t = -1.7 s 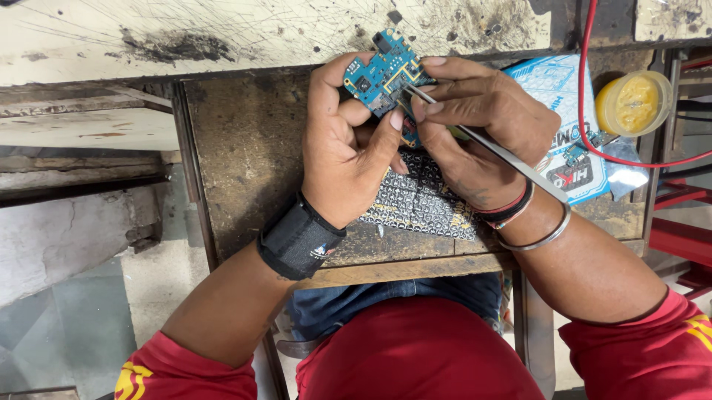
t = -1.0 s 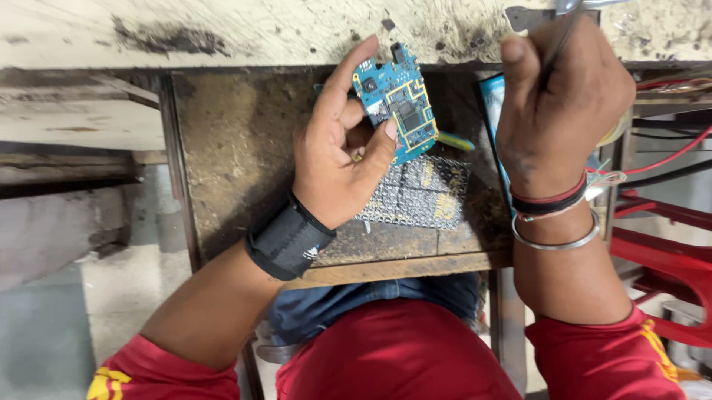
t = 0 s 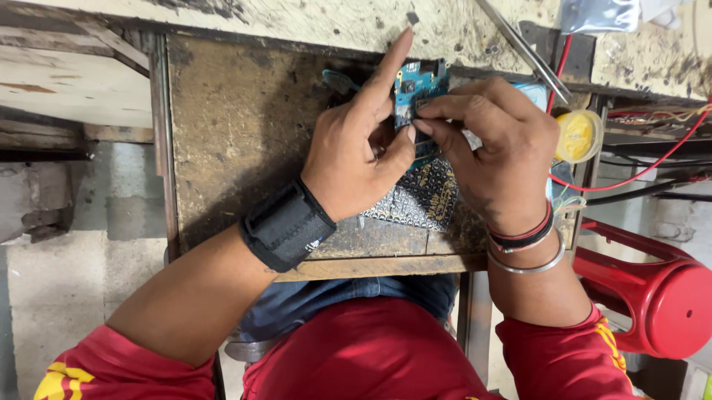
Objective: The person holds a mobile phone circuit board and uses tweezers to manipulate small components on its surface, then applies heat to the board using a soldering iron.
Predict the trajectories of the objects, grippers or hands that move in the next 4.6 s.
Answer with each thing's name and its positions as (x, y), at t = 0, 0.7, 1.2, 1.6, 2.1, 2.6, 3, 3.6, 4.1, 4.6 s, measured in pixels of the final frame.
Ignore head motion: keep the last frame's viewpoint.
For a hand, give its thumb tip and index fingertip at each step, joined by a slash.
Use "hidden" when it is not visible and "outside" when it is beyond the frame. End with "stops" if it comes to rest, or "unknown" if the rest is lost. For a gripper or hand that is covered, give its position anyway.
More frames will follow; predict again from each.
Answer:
blue phone circuit board: (419, 106) (399, 88) (393, 70) (388, 53) (379, 25) (400, 25) (436, 105) (414, 125) (408, 124) (416, 124)
left hand: (406, 133)/(391, 36) (402, 136)/(374, 38) (417, 100)/(406, 88) (418, 94)/(404, 76) (362, 41)/outside (386, 36)/outside (413, 107)/(447, 32) (403, 124)/(442, 72) (396, 120)/(436, 72) (406, 121)/(445, 72)

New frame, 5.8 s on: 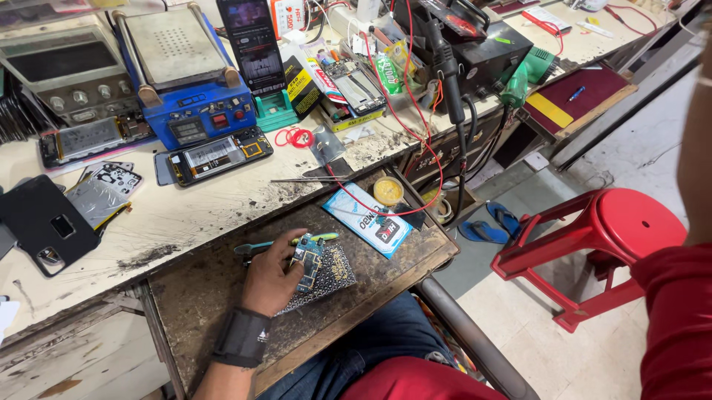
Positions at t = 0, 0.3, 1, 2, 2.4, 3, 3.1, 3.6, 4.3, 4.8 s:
blue phone circuit board: (306, 262) (305, 262) (303, 258) (311, 259) (307, 254) (301, 250) stops
green-handled soldering iron: hidden hidden (373, 228) (388, 234) (400, 227) (387, 240) (384, 244) (380, 255) (369, 260) (368, 261)
left hand: (301, 266)/(300, 230) (297, 263)/(300, 228) (298, 262)/(291, 227) (303, 263)/(300, 237) (300, 259)/(298, 235) (296, 256)/(293, 232) stops

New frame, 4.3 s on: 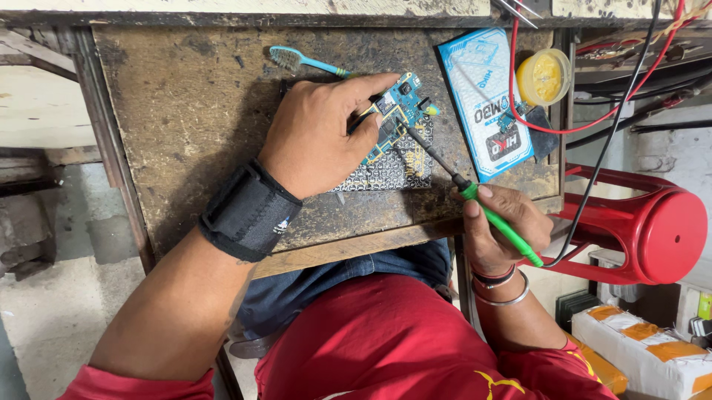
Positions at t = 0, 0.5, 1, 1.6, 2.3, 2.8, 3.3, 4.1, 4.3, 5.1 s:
blue phone circuit board: (390, 116) (392, 116) (395, 113) (377, 118) (380, 126) (382, 126) (379, 120) (381, 107) stops
green-handled soldering iron: (467, 189) (465, 190) (464, 187) (452, 181) (456, 191) (464, 194) (458, 188) (449, 180) stops
left hand: (378, 118)/(395, 72) (380, 117)/(398, 70) (381, 113)/(398, 69) (365, 118)/(384, 70) (367, 126)/(386, 79) (372, 127)/(389, 81) (368, 119)/(386, 72) (366, 106)/(386, 60) stops
right hand: (471, 197)/(484, 189) (469, 197)/(483, 189) (470, 194)/(480, 190) (454, 202)/(462, 185) (459, 200)/(467, 194) (465, 204)/(479, 200) (463, 197)/(477, 186) (451, 187)/(463, 183) (449, 187)/(461, 183) (449, 183)/(459, 178)

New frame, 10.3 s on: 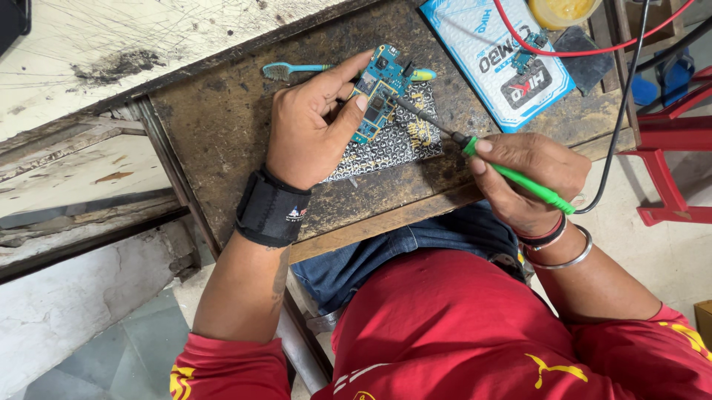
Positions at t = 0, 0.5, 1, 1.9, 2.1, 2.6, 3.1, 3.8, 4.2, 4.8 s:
blue phone circuit board: (377, 93) (378, 94) (378, 94) (377, 93) (377, 89) (372, 87) (360, 84) (355, 55) (360, 57) (360, 60)
green-handled soldering iron: (468, 144) (468, 145) (471, 143) (470, 144) (480, 143) (500, 143) (479, 140) (460, 134) (452, 131) (453, 131)
left hand: (361, 95)/(366, 49) (361, 95)/(367, 48) (361, 95)/(366, 48) (360, 94)/(367, 46) (364, 93)/(360, 41) (372, 109)/(341, 30) (359, 101)/(329, 26) (371, 94)/(316, 23) (374, 98)/(317, 28) (376, 99)/(316, 33)
right hand: (477, 154)/(484, 144) (475, 155)/(484, 146) (478, 154)/(485, 146) (478, 153)/(485, 145) (487, 151)/(494, 144) (508, 152)/(517, 140) (486, 152)/(495, 138) (464, 142)/(473, 134) (458, 141)/(466, 131) (459, 138)/(466, 128)

